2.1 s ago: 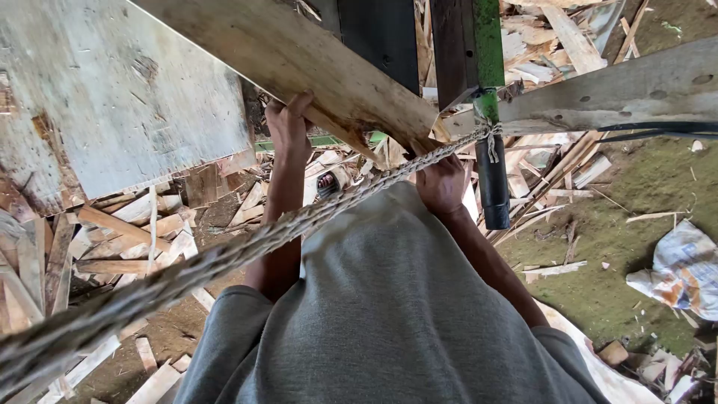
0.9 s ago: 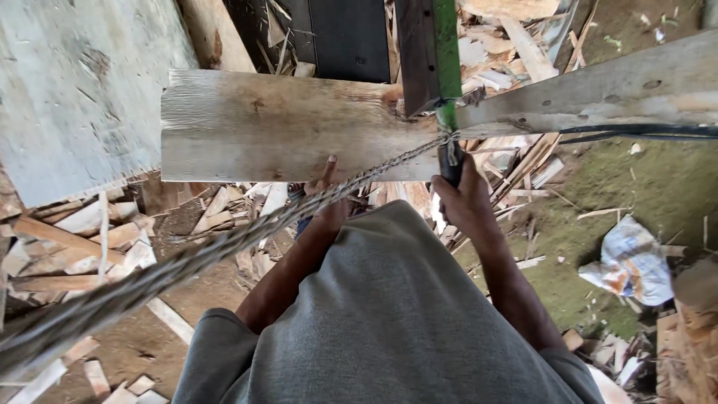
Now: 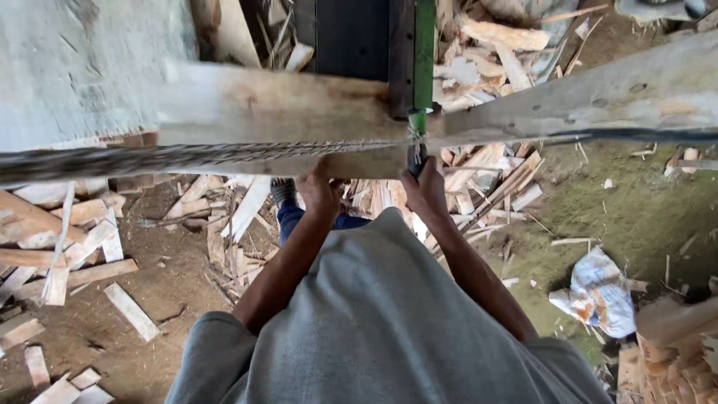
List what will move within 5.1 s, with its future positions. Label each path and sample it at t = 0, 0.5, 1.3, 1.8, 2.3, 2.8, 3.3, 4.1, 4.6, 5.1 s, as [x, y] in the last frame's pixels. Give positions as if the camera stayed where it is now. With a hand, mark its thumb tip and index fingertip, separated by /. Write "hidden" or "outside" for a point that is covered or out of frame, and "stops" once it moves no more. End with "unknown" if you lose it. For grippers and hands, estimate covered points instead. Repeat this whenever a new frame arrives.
notched wood veneer piece: [286, 118] [285, 141] [225, 80] [215, 71] [270, 110] [273, 110] [261, 115] [179, 112] [146, 101] [188, 55]
green cutter blade lever with black handle: [417, 54] [435, 56] [424, 56] [424, 56] [412, 40] [419, 35] [408, 56] [425, 56] stops
left hand: [323, 155]/[329, 156] [314, 166]/[311, 162] [286, 169]/[281, 187] [281, 155]/[285, 152] [293, 151]/[295, 158] [309, 149]/[295, 145] [302, 174]/[309, 167] [226, 167]/[212, 146] [203, 146]/[190, 152] [185, 130]/[211, 114]
right hand: [406, 165]/[428, 151] [421, 164]/[434, 166] [377, 138]/[390, 146] [386, 131]/[388, 127] [395, 165]/[408, 151] [405, 165]/[418, 157] [390, 160]/[404, 154] [384, 160]/[390, 160] [399, 141]/[400, 136] [316, 144]/[320, 132]

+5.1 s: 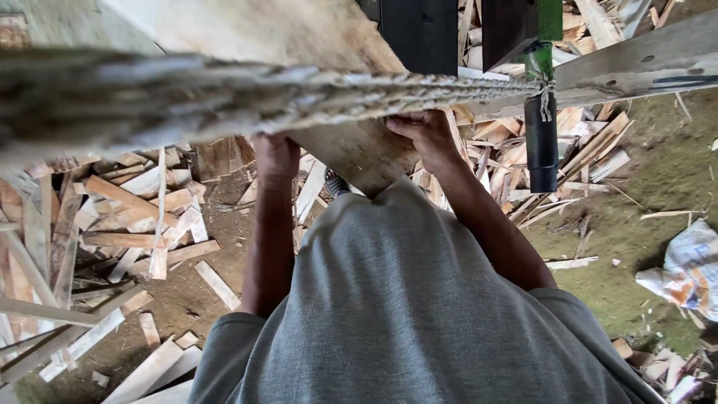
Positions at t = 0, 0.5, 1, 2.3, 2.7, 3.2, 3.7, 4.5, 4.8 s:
notched wood veneer piece: [269, 45] [258, 41] [295, 42] [261, 21] [277, 7] [209, 54] outside hidden hidden
wide pale gray veneer sheet: [79, 22] [79, 22] [79, 22] [79, 22] [79, 22] [79, 22] [79, 22] [22, 74] [26, 65]
left hand: [271, 120]/[290, 103] [278, 116]/[293, 102] [269, 108]/[287, 103] [279, 103]/[267, 97] [325, 127]/[326, 112] [272, 132]/[274, 129] [90, 216]/[92, 202] [179, 191]/[170, 191] [170, 192]/[171, 192]
right hand: [390, 124]/[392, 111] [448, 91]/[444, 93] [380, 132]/[374, 127] [384, 140]/[384, 131] [393, 133]/[396, 127] [371, 158]/[362, 145] [233, 181]/[228, 172] [276, 144]/[284, 112] [277, 146]/[292, 114]

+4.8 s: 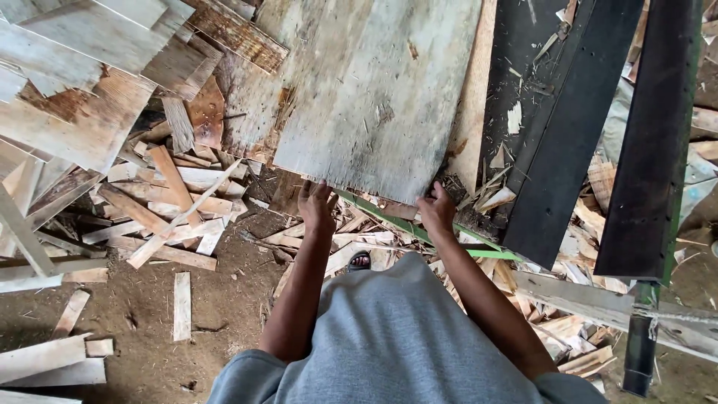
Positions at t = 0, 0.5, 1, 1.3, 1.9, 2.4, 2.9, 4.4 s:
wide pale gray veneer sheet: [381, 79] [385, 71] [390, 68] [401, 60] [411, 42] [425, 71] [565, 78] [533, 109]
veneer sheet with dark brown streak: hidden hidden hidden hidden [379, 60] [358, 73] [376, 82] [390, 91]
left hand: [321, 182]/[309, 180] [321, 181]/[307, 177] [318, 163]/[318, 170] [357, 147]/[362, 161] [397, 163]/[391, 138] [356, 150]/[326, 135] [320, 155]/[305, 151] [414, 176]/[406, 145]
right hand: [416, 199]/[438, 184] [426, 180]/[431, 170] [405, 197]/[436, 168] [386, 201]/[406, 161] [382, 131]/[398, 97] [443, 115]/[451, 110] [646, 173]/[654, 154] [527, 223]/[533, 229]

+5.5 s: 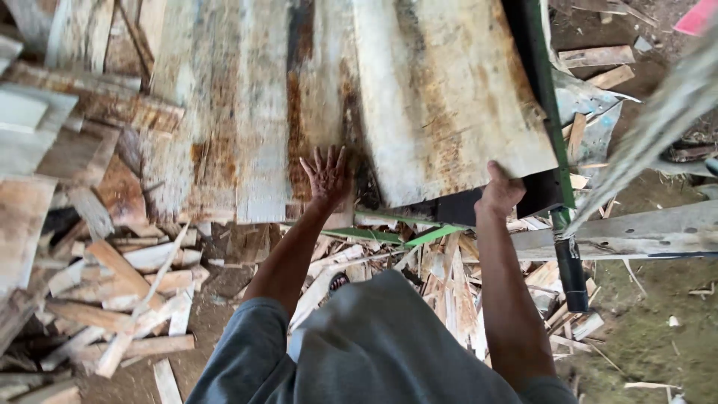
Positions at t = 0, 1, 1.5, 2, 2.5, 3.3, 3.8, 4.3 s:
green cutter blade lever with black handle: [541, 90] [541, 90] [541, 90] [541, 90] [541, 90] [541, 90] [541, 90] [528, 128]
wide pale gray veneer sheet: [449, 84] [503, 101] [496, 101] [493, 96] [417, 97] [429, 138] [419, 140] [417, 139]
left hand: [353, 168]/[342, 145] [362, 156]/[360, 137] [421, 200]/[401, 181] [445, 170]/[438, 162] [396, 186]/[394, 175] [332, 211]/[335, 202] [355, 204]/[352, 195] [375, 194]/[364, 163]
right hand: [493, 160]/[500, 161] [520, 208]/[525, 205] [548, 192]/[551, 185] [504, 183]/[507, 174] [363, 227]/[365, 204] [494, 249]/[494, 248] [504, 259]/[502, 254] [547, 266]/[549, 257]

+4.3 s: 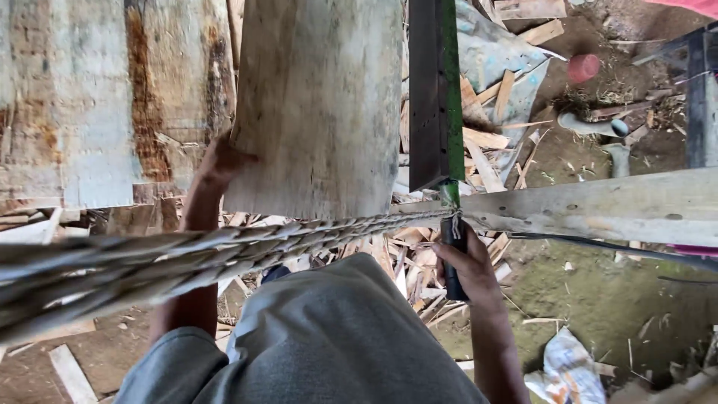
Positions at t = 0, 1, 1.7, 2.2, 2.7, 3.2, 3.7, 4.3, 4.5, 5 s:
green cutter blade lever with black handle: [438, 84] [421, 93] [423, 102] [423, 107] [413, 115] [433, 109] [440, 126] stops
wide pale gray veneer sheet: [317, 95] [320, 99] [321, 105] [322, 106] [320, 94] [305, 100] [290, 110] [272, 91] [276, 91] [280, 99]
thin veneer strip: hidden hidden hidden hidden hidden [394, 122] [379, 131] [365, 202] [386, 183] [423, 190]
left hand: [263, 162]/[250, 123] [262, 127]/[247, 98] [268, 127]/[250, 94] [274, 105]/[256, 83] [277, 98]/[253, 68] [252, 154]/[246, 136] [207, 190]/[203, 174] [199, 169]/[188, 152] [211, 181]/[188, 154] [207, 198]/[208, 187]
right hand: [436, 246]/[442, 236] [415, 244]/[425, 233] [415, 248]/[427, 235] [424, 246]/[435, 231] [391, 231]/[405, 222] [411, 243]/[428, 231] [385, 177]/[380, 186] [364, 221]/[359, 220] [362, 266]/[372, 264] [397, 268]/[426, 257]

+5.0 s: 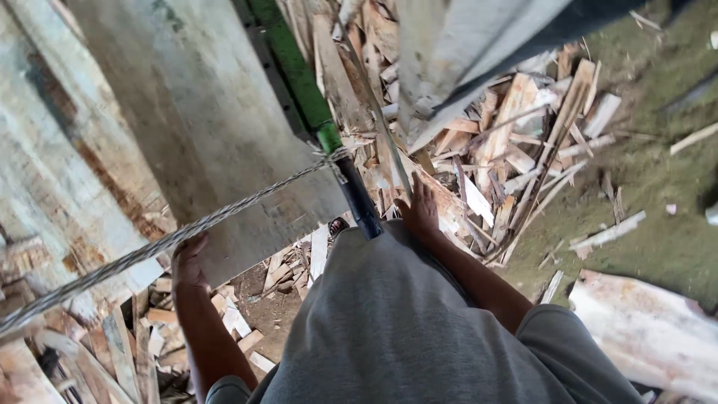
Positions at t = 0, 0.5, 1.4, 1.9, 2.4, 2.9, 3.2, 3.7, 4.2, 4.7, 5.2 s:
green cutter blade lever with black handle: [286, 62] [286, 62] [286, 62] [286, 62] [290, 42] [288, 30] [295, 28] [315, 23] [317, 37] [309, 3] [309, 3]
wide pale gray veneer sheet: [202, 123] [244, 128] [177, 137] [219, 134] [244, 117] [231, 94] [242, 88] [245, 92] [245, 91] [240, 117] [206, 168]
left hand: [203, 236]/[202, 228] [246, 247]/[246, 243] [191, 234]/[219, 205] [181, 248]/[206, 225] [235, 214]/[241, 202] [221, 156]/[214, 144] [229, 143]/[212, 119] [227, 145]/[196, 121] [237, 156]/[213, 137] [240, 210]/[223, 195] [215, 256]/[199, 241]
right hand: [396, 199]/[416, 173] [347, 201]/[349, 174] [140, 261]/[143, 198] [305, 229]/[299, 214] [385, 158]/[387, 154] [375, 163]/[379, 132] [375, 164]/[382, 135] [386, 158]/[395, 135] [388, 171]/[395, 152] [370, 195]/[368, 182] [332, 230]/[325, 214]

